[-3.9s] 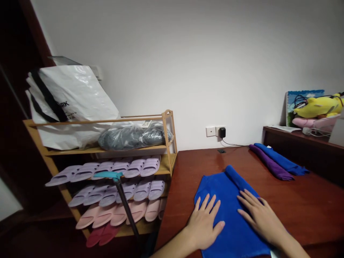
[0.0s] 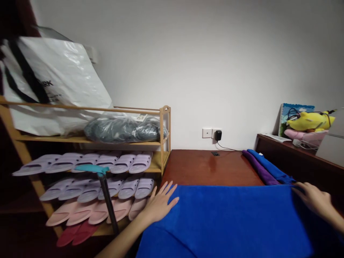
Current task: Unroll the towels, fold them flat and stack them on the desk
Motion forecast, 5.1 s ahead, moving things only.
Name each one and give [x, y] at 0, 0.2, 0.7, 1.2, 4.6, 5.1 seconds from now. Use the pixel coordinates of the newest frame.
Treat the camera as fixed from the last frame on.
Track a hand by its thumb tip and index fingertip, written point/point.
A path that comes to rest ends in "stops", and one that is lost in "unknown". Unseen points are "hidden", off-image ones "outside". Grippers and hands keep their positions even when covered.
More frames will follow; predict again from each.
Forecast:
blue towel: [231, 224] [217, 217] [224, 209] [228, 218] [227, 216] [230, 218]
left hand: [179, 198]/[177, 185] [173, 191]/[171, 180] [170, 190]/[169, 179] [178, 194]/[175, 182] [224, 172]/[222, 170] [223, 172]/[221, 171]
right hand: [294, 189]/[292, 190] [262, 182]/[262, 184] [270, 185]/[269, 182] [287, 207]/[281, 198] unknown

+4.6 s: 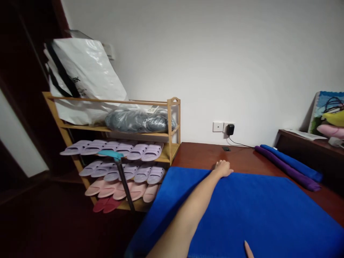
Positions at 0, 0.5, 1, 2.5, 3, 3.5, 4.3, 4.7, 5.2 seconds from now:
blue towel: [234, 214] [236, 216] [221, 210] [218, 154] [210, 187] [202, 219] [202, 206] [198, 211] [200, 205]
left hand: [233, 169]/[231, 166] [231, 168]/[230, 167] [223, 142]/[218, 143] [153, 100]/[150, 109] unknown

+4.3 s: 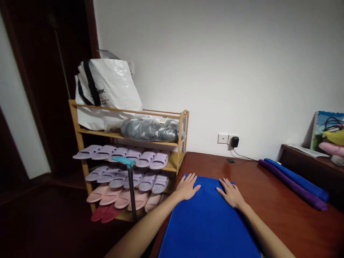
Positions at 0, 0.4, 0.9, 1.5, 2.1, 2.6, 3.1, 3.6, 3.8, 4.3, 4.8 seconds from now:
blue towel: [209, 219] [208, 223] [211, 217] [208, 202] [206, 184] [204, 170] stops
purple towel: [291, 184] [291, 184] [291, 184] [291, 184] [291, 184] [291, 184] [291, 184] [285, 181] [287, 183] [279, 197] [268, 210]
left hand: [201, 185]/[198, 176] [202, 232]/[204, 205] outside/[207, 225] [203, 240]/[206, 214] [208, 213]/[206, 195] [203, 186]/[202, 177] [204, 186]/[204, 177] unknown
right hand: [217, 187]/[219, 179] [220, 223]/[222, 201] [218, 248]/[224, 219] [216, 237]/[219, 212] [213, 214]/[215, 197] unknown

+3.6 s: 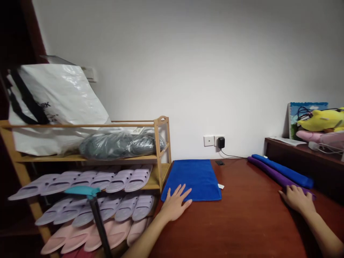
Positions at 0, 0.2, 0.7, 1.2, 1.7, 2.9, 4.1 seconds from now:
purple towel: [275, 176] [277, 178] [272, 200] [263, 224] [270, 238] outside hidden
right hand: [281, 190]/[286, 189] [285, 190]/[289, 187] [282, 228]/[284, 212] [260, 252]/[258, 223] [268, 257]/[268, 232] [221, 215]/[224, 219] unknown

